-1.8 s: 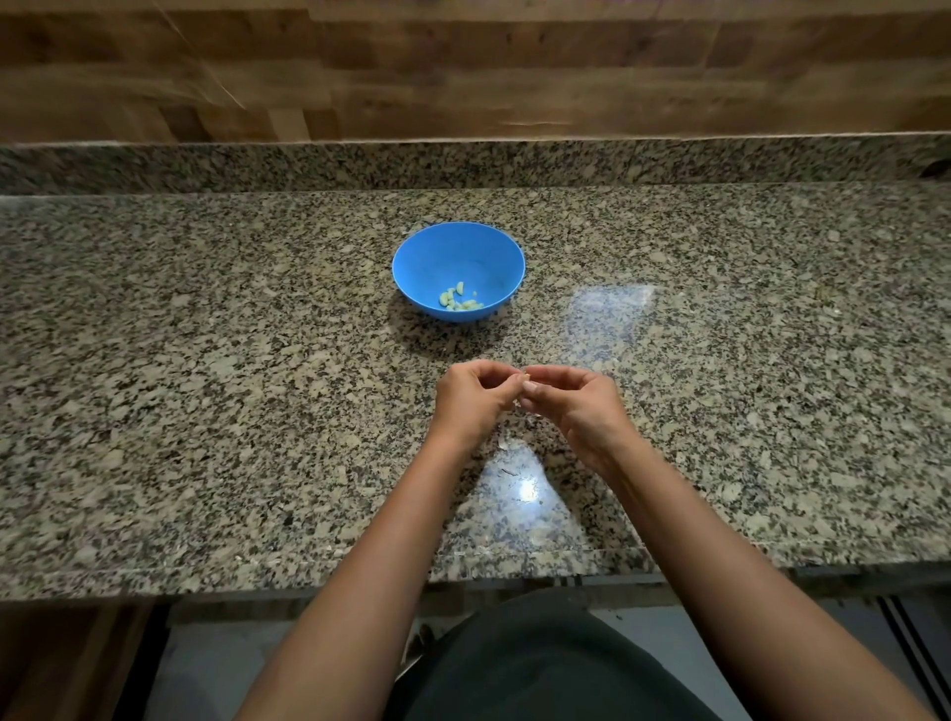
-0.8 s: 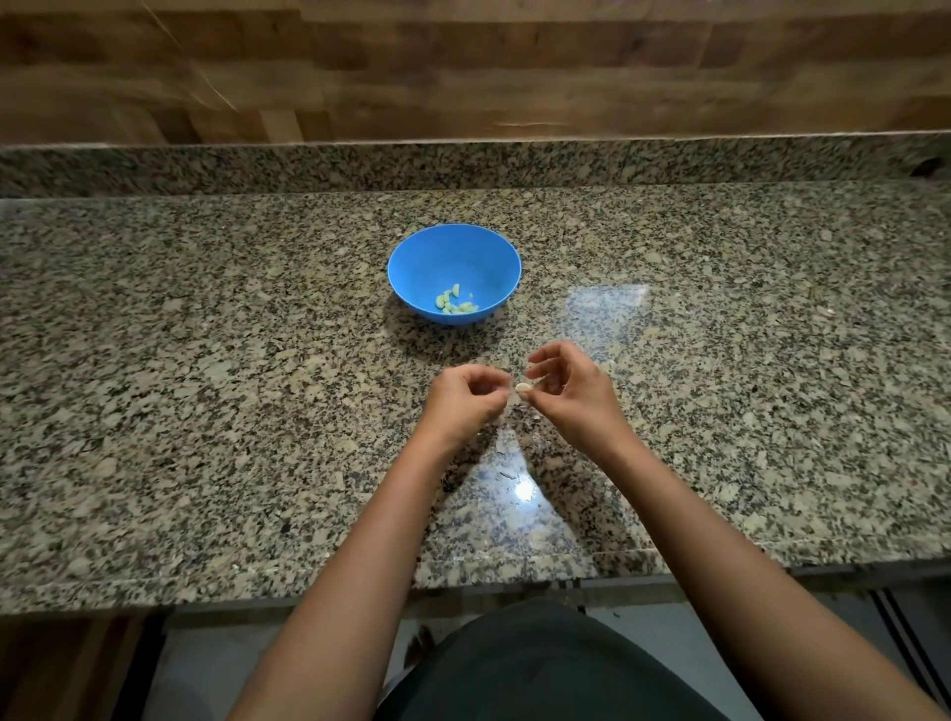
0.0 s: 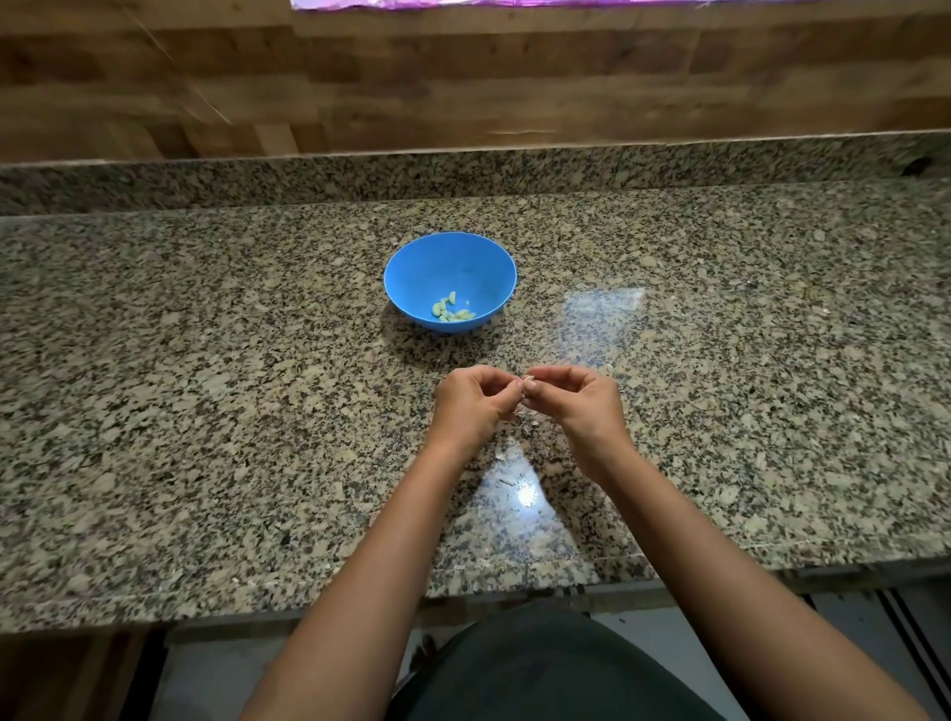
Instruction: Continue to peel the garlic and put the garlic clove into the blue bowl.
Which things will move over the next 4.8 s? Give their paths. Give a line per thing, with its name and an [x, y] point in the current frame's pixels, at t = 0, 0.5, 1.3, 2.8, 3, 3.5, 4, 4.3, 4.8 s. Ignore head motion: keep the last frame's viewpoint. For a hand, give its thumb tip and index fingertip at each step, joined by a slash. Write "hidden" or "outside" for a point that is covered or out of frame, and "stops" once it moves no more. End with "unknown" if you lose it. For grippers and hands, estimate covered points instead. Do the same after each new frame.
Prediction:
small garlic clove: [526, 381] [524, 385] [521, 389] [529, 399] [524, 398] [526, 401] [534, 393] [548, 376] [554, 374]
left hand: [524, 381]/[521, 387] [520, 384]/[517, 389] [513, 389]/[515, 392] [517, 400]/[521, 397] [527, 402]/[523, 402] [530, 403]/[525, 401] [515, 394]/[513, 398] [511, 398]/[507, 397] [479, 417]/[494, 389]
right hand: [524, 387]/[526, 377] [527, 391]/[521, 377] [518, 399]/[531, 384] [531, 402]/[518, 397] [529, 405]/[518, 398] [527, 405]/[516, 399] [530, 399]/[518, 393] [544, 376]/[549, 370] [514, 435]/[536, 388]

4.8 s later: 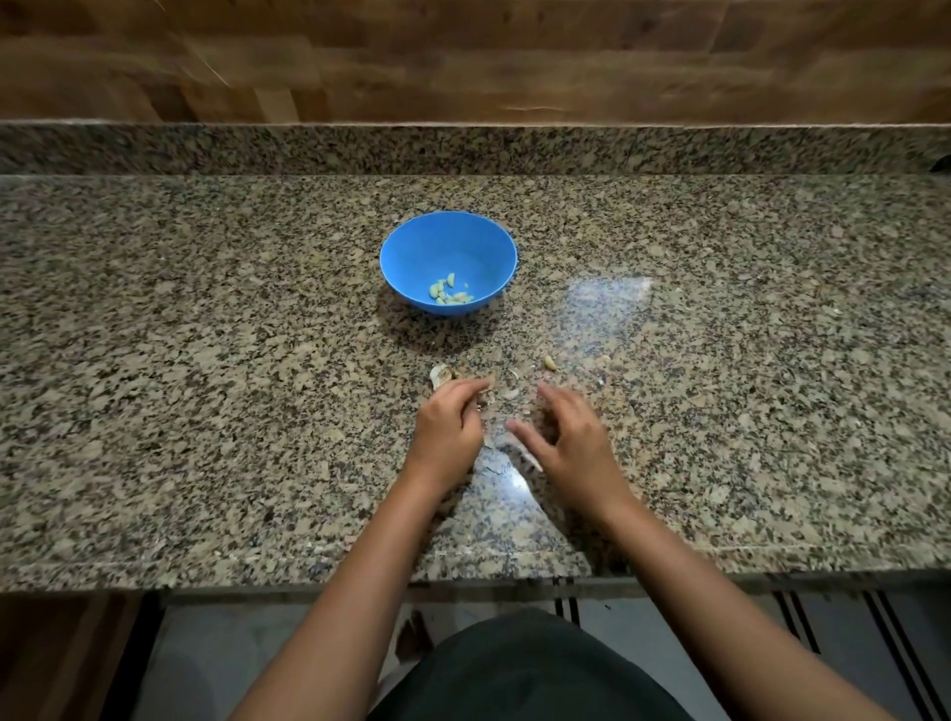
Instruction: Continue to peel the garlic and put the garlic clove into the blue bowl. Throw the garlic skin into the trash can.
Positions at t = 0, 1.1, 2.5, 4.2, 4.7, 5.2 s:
bunch of garlic skins: [510, 389] [549, 438] hidden hidden hidden hidden
left hand: [469, 404]/[486, 376] [507, 440]/[509, 395] outside unknown
right hand: [503, 424]/[530, 377] [550, 421]/[536, 411] outside outside outside outside

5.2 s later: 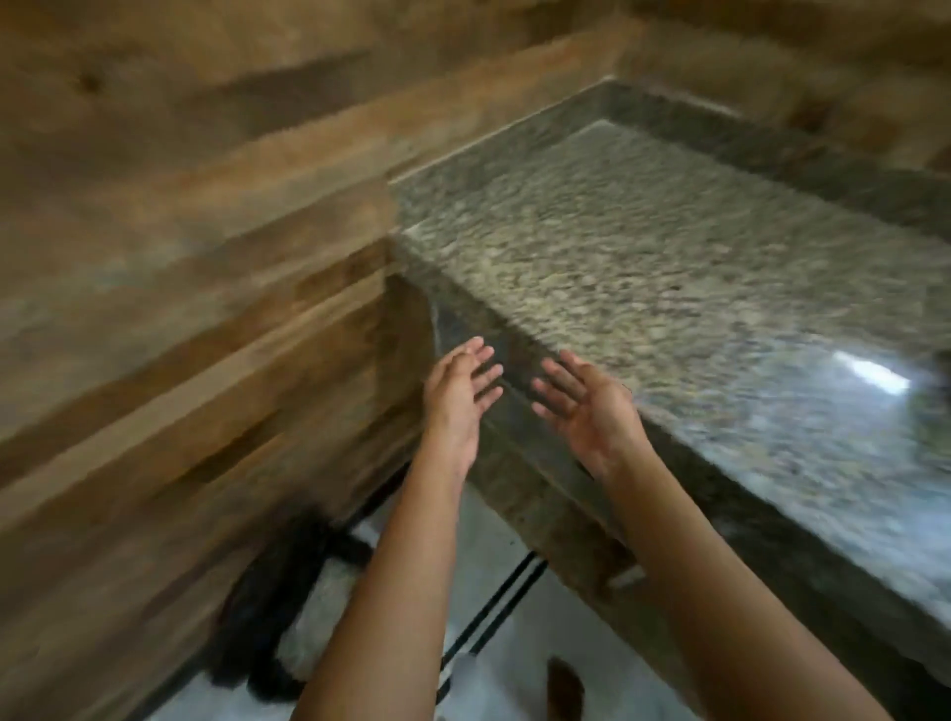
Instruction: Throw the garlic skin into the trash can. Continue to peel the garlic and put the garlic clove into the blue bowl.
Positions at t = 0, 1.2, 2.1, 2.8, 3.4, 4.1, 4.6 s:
left hand: [475, 354]/[484, 344] outside outside outside outside outside outside
right hand: [573, 362]/[555, 353] outside outside outside outside outside outside

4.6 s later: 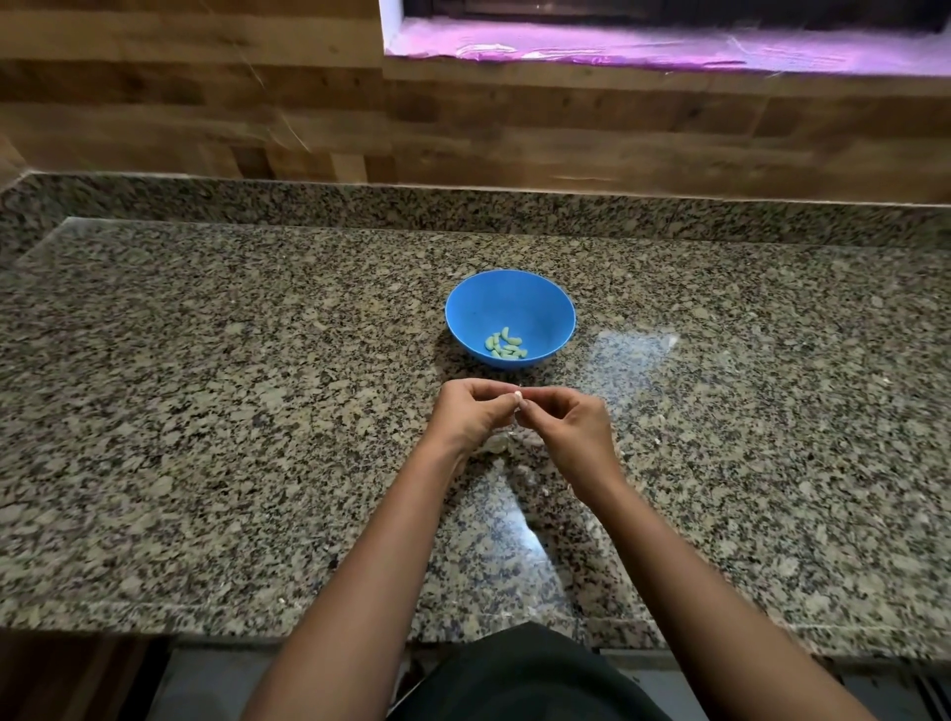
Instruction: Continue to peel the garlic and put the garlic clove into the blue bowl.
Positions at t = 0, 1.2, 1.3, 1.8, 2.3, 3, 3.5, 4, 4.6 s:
pale garlic clove: [519, 398] [549, 430] [558, 437] hidden hidden [573, 438] [558, 414] [561, 423] [563, 421]
left hand: [518, 400]/[520, 394] [474, 410]/[476, 405] [477, 407]/[476, 398] [509, 434]/[517, 408] [546, 465]/[533, 452] [564, 429]/[567, 435] [550, 404]/[553, 416] [557, 414]/[559, 424] [563, 417]/[567, 419]
right hand: [517, 402]/[515, 392] [548, 429]/[542, 424] [556, 435]/[555, 436] [589, 449]/[574, 453] [583, 452]/[572, 455] [570, 440]/[570, 436] [558, 418]/[554, 436] [561, 427]/[559, 433] [575, 430]/[568, 432]

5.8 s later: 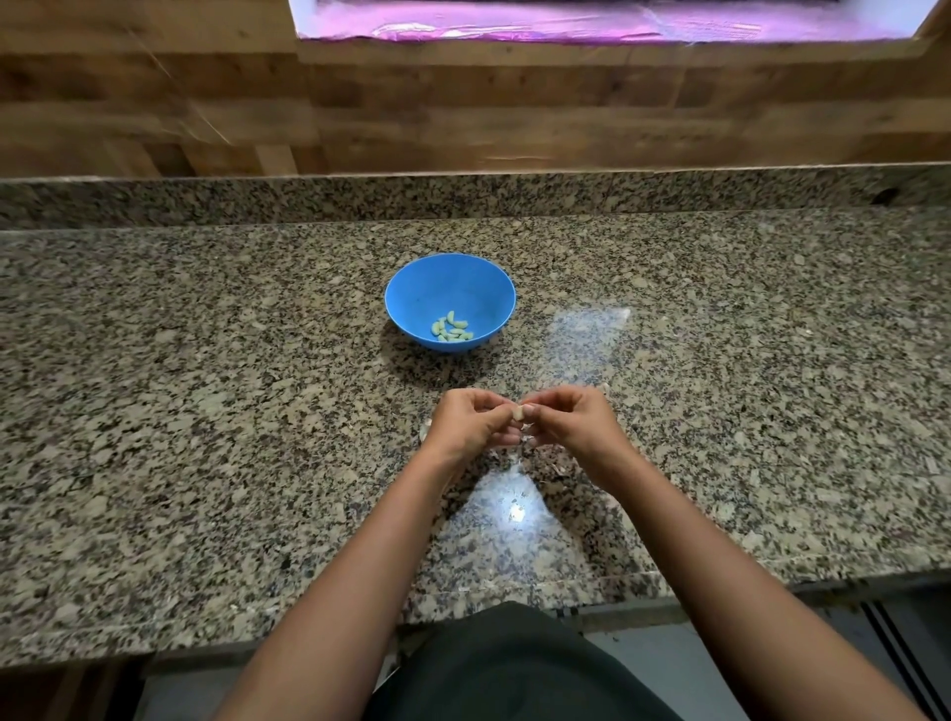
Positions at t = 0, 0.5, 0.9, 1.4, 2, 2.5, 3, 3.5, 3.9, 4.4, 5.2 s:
pale garlic clove: [517, 412] [528, 406] [522, 404] [535, 401] [531, 402] [536, 403] [532, 397] [527, 406] [528, 406] [531, 404] [533, 400]
left hand: [517, 410]/[517, 412] [522, 417]/[521, 409] [526, 404]/[522, 393] [508, 409]/[522, 406] [529, 401]/[528, 401] [532, 402]/[536, 397] [532, 395]/[532, 398] [528, 406]/[524, 410] [528, 407]/[529, 412] [528, 405]/[530, 412] [528, 399]/[528, 404]

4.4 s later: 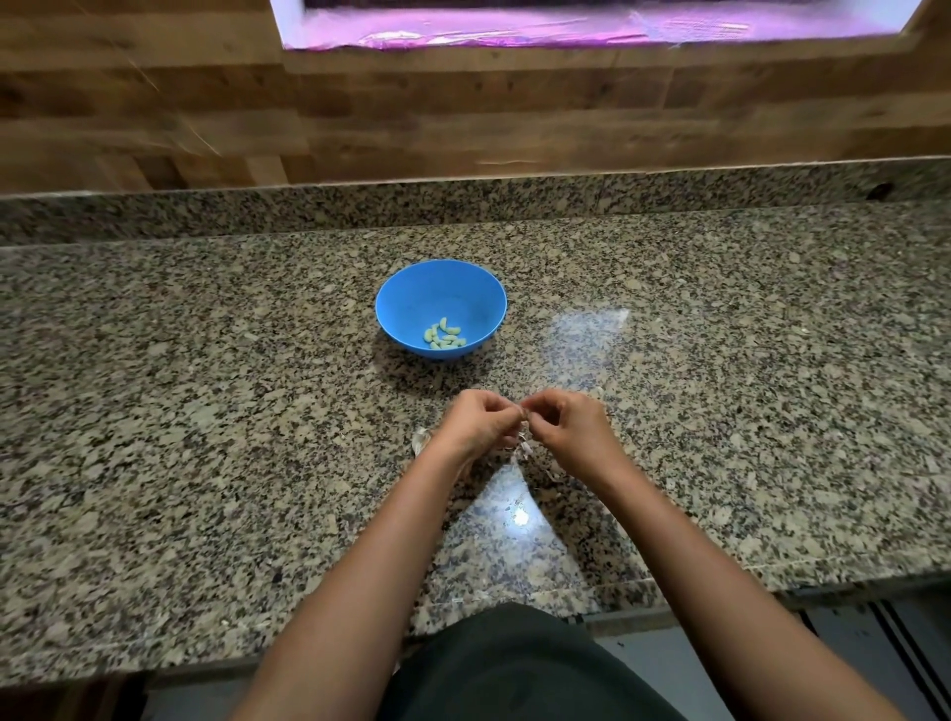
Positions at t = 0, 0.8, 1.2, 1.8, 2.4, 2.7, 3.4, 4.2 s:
pale garlic clove: [523, 410] [525, 406] [533, 410] [531, 405] [529, 403] [521, 399] [499, 387] [495, 371]
left hand: [521, 412]/[523, 419] [520, 405]/[521, 410] [535, 404]/[529, 405] [526, 401]/[524, 399] [534, 398]/[522, 396] [527, 397]/[517, 396] [497, 389]/[499, 383] [496, 375]/[496, 373]
right hand: [523, 412]/[518, 403] [527, 412]/[523, 404] [533, 409]/[535, 411] [536, 404]/[533, 406] [530, 403]/[529, 402] [525, 399]/[519, 401] [507, 386]/[503, 384] [500, 371]/[499, 370]

